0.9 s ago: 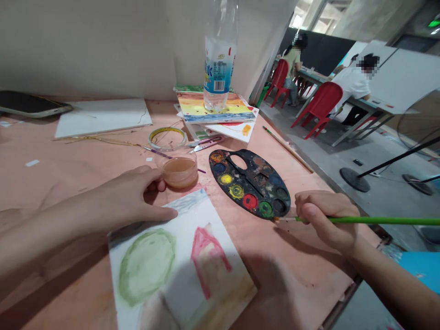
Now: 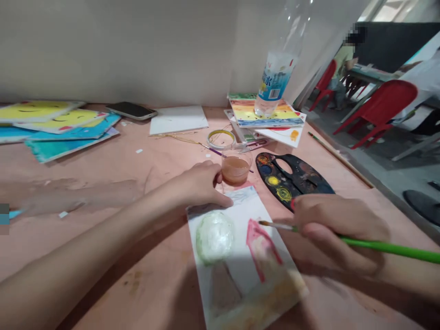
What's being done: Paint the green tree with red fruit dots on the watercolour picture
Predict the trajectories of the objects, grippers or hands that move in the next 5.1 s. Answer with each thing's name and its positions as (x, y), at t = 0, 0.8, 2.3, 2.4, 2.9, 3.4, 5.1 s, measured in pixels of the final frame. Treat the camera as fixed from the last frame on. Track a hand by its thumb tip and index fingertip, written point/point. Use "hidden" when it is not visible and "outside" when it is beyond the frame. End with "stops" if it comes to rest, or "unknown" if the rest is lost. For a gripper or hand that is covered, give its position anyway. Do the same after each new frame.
green paintbrush: hidden (301, 223) (284, 237) (279, 248) (283, 241) (275, 242) (303, 241)

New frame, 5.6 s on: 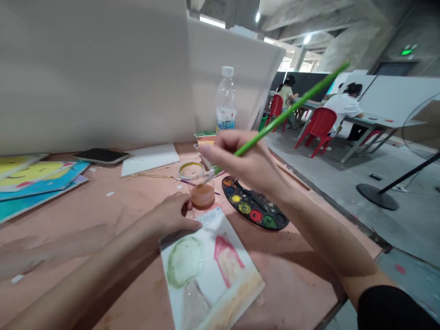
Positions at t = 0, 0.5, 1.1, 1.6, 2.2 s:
green paintbrush: (275, 123) (205, 163) (200, 166) stops
right hand: (194, 146)/(220, 176) (190, 173)/(207, 174) (185, 155)/(200, 165) (188, 144)/(200, 151) (193, 148)/(200, 152)

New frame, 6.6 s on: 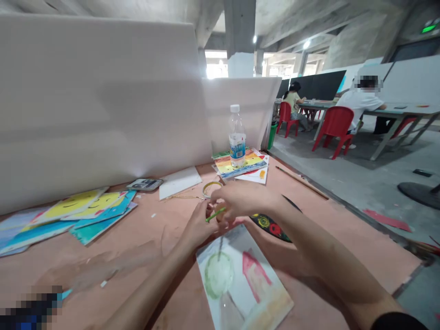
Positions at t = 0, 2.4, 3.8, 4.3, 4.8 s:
green paintbrush: (217, 214) (218, 189) (224, 189) (234, 179) (235, 184)
left hand: (226, 222)/(219, 207) (209, 184)/(193, 178) (230, 220)/(226, 200) (235, 215)/(228, 201) (236, 218)/(229, 199)
right hand: (226, 217)/(219, 206) (233, 173)/(224, 171) (213, 185)/(224, 194) (215, 189)/(233, 195) (281, 237)/(303, 272)

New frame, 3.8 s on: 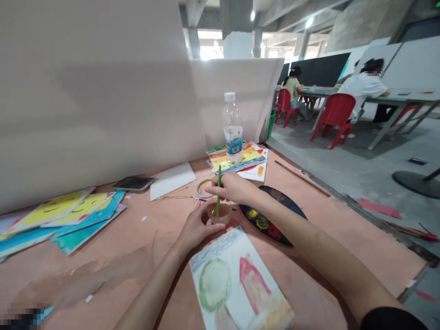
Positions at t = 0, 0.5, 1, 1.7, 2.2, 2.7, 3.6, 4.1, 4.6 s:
green paintbrush: (219, 190) (230, 180) (230, 185) (230, 185) (230, 185) (222, 194) (219, 195) (227, 190) (227, 188)
left hand: (226, 224)/(221, 202) (232, 218)/(224, 203) (232, 223)/(225, 201) (241, 307)/(240, 306) unknown
right hand: (206, 189)/(218, 197) (207, 197)/(228, 201) (290, 282)/(313, 312) (297, 258)/(291, 252) unknown

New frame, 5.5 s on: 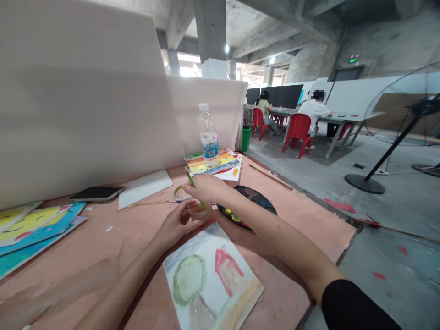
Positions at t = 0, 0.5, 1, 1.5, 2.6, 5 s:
green paintbrush: (195, 190) (195, 188) (209, 178) (214, 167) (242, 168) (256, 150)
left hand: (203, 220)/(199, 204) (204, 221)/(200, 203) (205, 228)/(201, 207) (205, 225)/(202, 205) (204, 222)/(199, 201) (184, 208)/(175, 226)
right hand: (184, 194)/(187, 185) (179, 193)/(185, 192) (185, 171)/(200, 185) (198, 157)/(210, 173) (233, 170)/(240, 174) (241, 153)/(247, 157)

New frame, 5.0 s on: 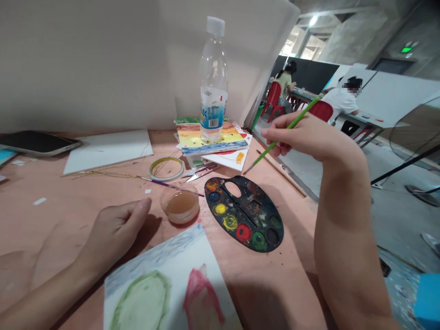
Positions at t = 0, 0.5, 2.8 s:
green paintbrush: (282, 135) (189, 177) (308, 142)
left hand: (150, 201)/(132, 225) (178, 220)/(172, 188) (144, 232)/(143, 214)
right hand: (259, 133)/(268, 143) (159, 176)/(185, 193) unknown

